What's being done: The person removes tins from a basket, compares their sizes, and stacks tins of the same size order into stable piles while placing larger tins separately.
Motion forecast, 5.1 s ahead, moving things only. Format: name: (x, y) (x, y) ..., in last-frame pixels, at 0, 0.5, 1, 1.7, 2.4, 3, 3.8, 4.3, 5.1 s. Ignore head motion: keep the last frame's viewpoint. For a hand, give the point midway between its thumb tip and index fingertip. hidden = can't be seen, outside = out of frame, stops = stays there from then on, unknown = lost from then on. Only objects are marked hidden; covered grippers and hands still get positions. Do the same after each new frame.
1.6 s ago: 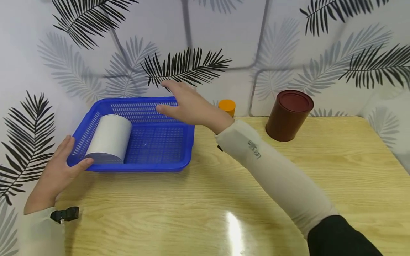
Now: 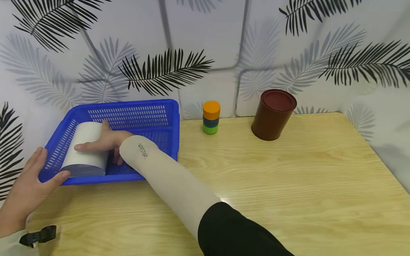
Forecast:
large white tin: (87, 149) (90, 147) (93, 147) (97, 99) (122, 97) (150, 118) (193, 141) (229, 150) (289, 150)
right hand: (106, 132) (107, 125) (100, 128) (121, 82) (132, 81) (158, 114) (201, 142) (234, 147) (291, 153)

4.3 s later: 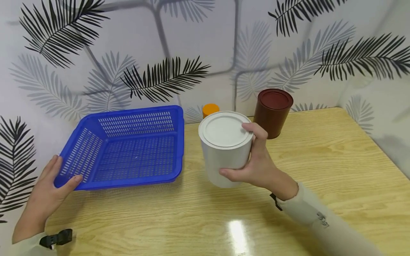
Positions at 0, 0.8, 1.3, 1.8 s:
large white tin: (226, 149) (286, 147) (298, 150) hidden
right hand: (232, 146) (289, 150) (303, 155) unknown

